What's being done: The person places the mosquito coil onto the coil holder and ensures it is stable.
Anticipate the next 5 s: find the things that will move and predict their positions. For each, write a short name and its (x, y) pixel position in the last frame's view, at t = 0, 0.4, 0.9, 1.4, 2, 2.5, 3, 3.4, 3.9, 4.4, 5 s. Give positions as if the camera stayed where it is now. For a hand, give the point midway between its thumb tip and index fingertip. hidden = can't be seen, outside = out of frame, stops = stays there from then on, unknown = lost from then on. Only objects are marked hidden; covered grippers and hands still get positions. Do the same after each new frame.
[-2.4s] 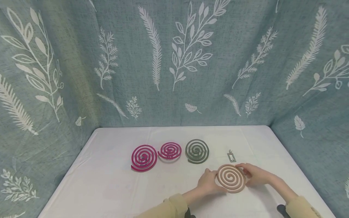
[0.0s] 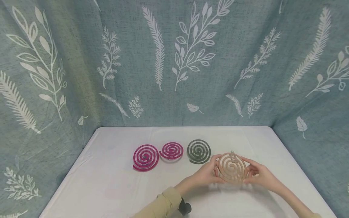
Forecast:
tan spiral mosquito coil: (232, 168) (233, 155) (236, 147) (235, 151) (233, 151) (233, 151) (233, 151) stops
left hand: (215, 166) (216, 154) (218, 147) (218, 154) stops
right hand: (233, 167) (237, 156) (239, 149) (237, 152) (236, 152) stops

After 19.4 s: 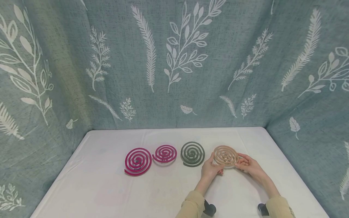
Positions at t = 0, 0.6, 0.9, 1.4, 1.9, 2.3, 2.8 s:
left hand: (210, 157) (210, 157) (210, 157) (210, 157) (209, 158) (208, 162) (209, 176)

